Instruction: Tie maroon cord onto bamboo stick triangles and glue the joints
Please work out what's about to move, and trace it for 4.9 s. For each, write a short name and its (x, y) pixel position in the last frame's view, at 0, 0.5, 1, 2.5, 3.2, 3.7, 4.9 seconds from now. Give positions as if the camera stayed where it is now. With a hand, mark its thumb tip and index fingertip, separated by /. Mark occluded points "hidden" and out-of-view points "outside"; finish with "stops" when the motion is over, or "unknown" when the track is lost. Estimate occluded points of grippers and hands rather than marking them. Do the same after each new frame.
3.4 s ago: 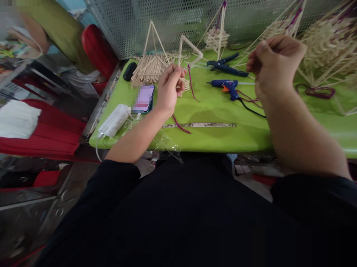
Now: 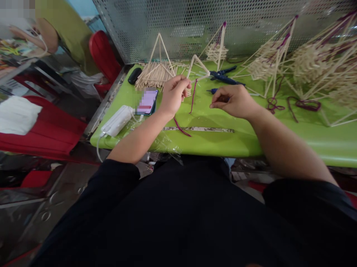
small bamboo stick triangle with maroon cord: (197, 70) (198, 71) (198, 72) (197, 72) (200, 74) (203, 75) (205, 80)
left hand: (190, 78)/(189, 89) (190, 78)/(188, 89) (190, 80)/(188, 89) (191, 78)/(189, 89) (193, 81)/(192, 92) (194, 84)/(193, 94) (196, 87)/(195, 95)
right hand: (207, 107)/(213, 104) (208, 99)/(211, 101) (206, 105)/(215, 102) (218, 90)/(217, 98) (213, 94)/(227, 88) (222, 88)/(224, 85) (214, 96)/(217, 89)

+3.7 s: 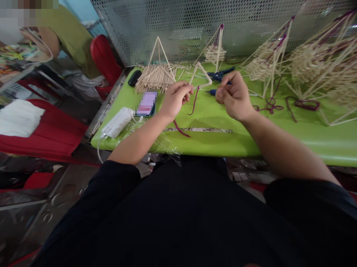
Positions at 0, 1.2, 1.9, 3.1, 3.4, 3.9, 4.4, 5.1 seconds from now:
small bamboo stick triangle with maroon cord: (200, 77) (203, 81) (206, 84) (206, 84) (207, 87) (200, 75) (202, 77) (204, 80)
left hand: (192, 85)/(192, 95) (194, 89)/(193, 96) (197, 90)/(195, 99) (198, 91)/(195, 100) (198, 91)/(196, 101) (191, 83)/(193, 93) (194, 82)/(193, 95) (196, 85)/(194, 96)
right hand: (218, 89)/(222, 86) (211, 97)/(214, 90) (202, 100)/(203, 98) (205, 95)/(208, 98) (206, 94)/(210, 101) (214, 83)/(221, 96) (202, 97)/(207, 98) (206, 100)/(213, 98)

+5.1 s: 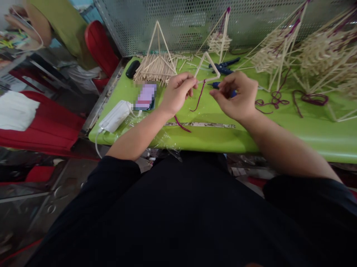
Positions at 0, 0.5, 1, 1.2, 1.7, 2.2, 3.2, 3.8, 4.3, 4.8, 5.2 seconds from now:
small bamboo stick triangle with maroon cord: (207, 70) (208, 66) (207, 63) (210, 69) (209, 81) (198, 60) (209, 67) (210, 72) (212, 74) (188, 48) (188, 49)
left hand: (198, 76)/(196, 89) (201, 75)/(198, 88) (201, 75)/(195, 83) (201, 82)/(195, 88) (197, 82)/(190, 89) (196, 72)/(188, 83) (205, 82)/(198, 92) (207, 87)/(196, 95) (208, 89)/(196, 96) (187, 64)/(186, 78) (188, 64)/(188, 78)
right hand: (209, 93)/(216, 91) (209, 97)/(209, 83) (207, 99)/(201, 77) (209, 97)/(199, 76) (222, 89)/(204, 82) (227, 74)/(222, 84) (214, 89)/(219, 95) (216, 89)/(215, 84) (212, 90)/(212, 94) (293, 33)/(284, 57) (230, 66)/(233, 76)

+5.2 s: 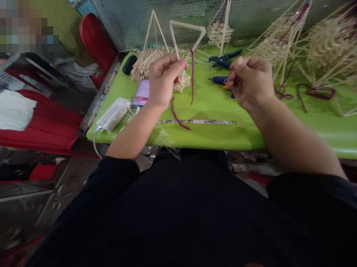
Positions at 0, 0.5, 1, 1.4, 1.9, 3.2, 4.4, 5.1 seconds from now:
small bamboo stick triangle with maroon cord: (185, 39) (186, 40) (186, 40) (187, 40) (189, 43) (191, 47) (195, 51) (202, 60)
left hand: (186, 56)/(186, 72) (188, 56)/(187, 72) (189, 57)/(186, 76) (184, 57)/(186, 73) (188, 61)/(187, 75) (191, 66)/(190, 76) (193, 66)/(191, 80) (198, 74)/(196, 85)
right hand: (231, 57)/(234, 68) (212, 85)/(215, 80) (212, 85)/(215, 70) (212, 82)/(211, 82) (209, 85)/(214, 82) (210, 78)/(217, 81) (208, 82)/(212, 83) (204, 85)/(213, 87)

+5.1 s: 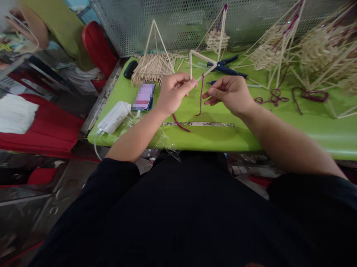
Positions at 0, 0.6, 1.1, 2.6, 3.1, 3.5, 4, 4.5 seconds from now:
small bamboo stick triangle with maroon cord: (200, 66) (202, 70) (208, 80) (209, 75) (210, 73) (212, 70) (210, 71) (206, 76)
left hand: (197, 79)/(195, 89) (201, 82)/(193, 92) (203, 87)/(193, 95) (206, 83)/(197, 92) (194, 76)/(195, 83) (196, 80)/(197, 82) (199, 90)/(199, 92) (197, 93)/(195, 95)
right hand: (202, 89)/(211, 91) (203, 95)/(206, 92) (214, 85)/(215, 100) (208, 85)/(206, 103) (210, 80)/(207, 93) (213, 75)/(210, 93) (210, 77)/(205, 98) (205, 84)/(203, 99)

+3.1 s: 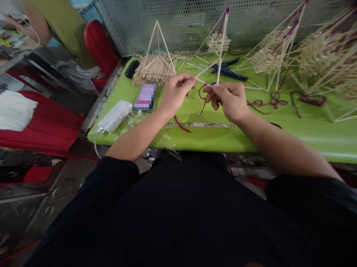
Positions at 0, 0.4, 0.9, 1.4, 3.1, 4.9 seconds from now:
small bamboo stick triangle with maroon cord: (211, 74) (214, 71) (212, 73) (208, 77) (205, 88) (209, 81)
left hand: (196, 77)/(196, 84) (198, 81)/(198, 83) (200, 91)/(200, 92) (198, 94)/(197, 96) (197, 103)/(198, 103) (199, 97)/(194, 91)

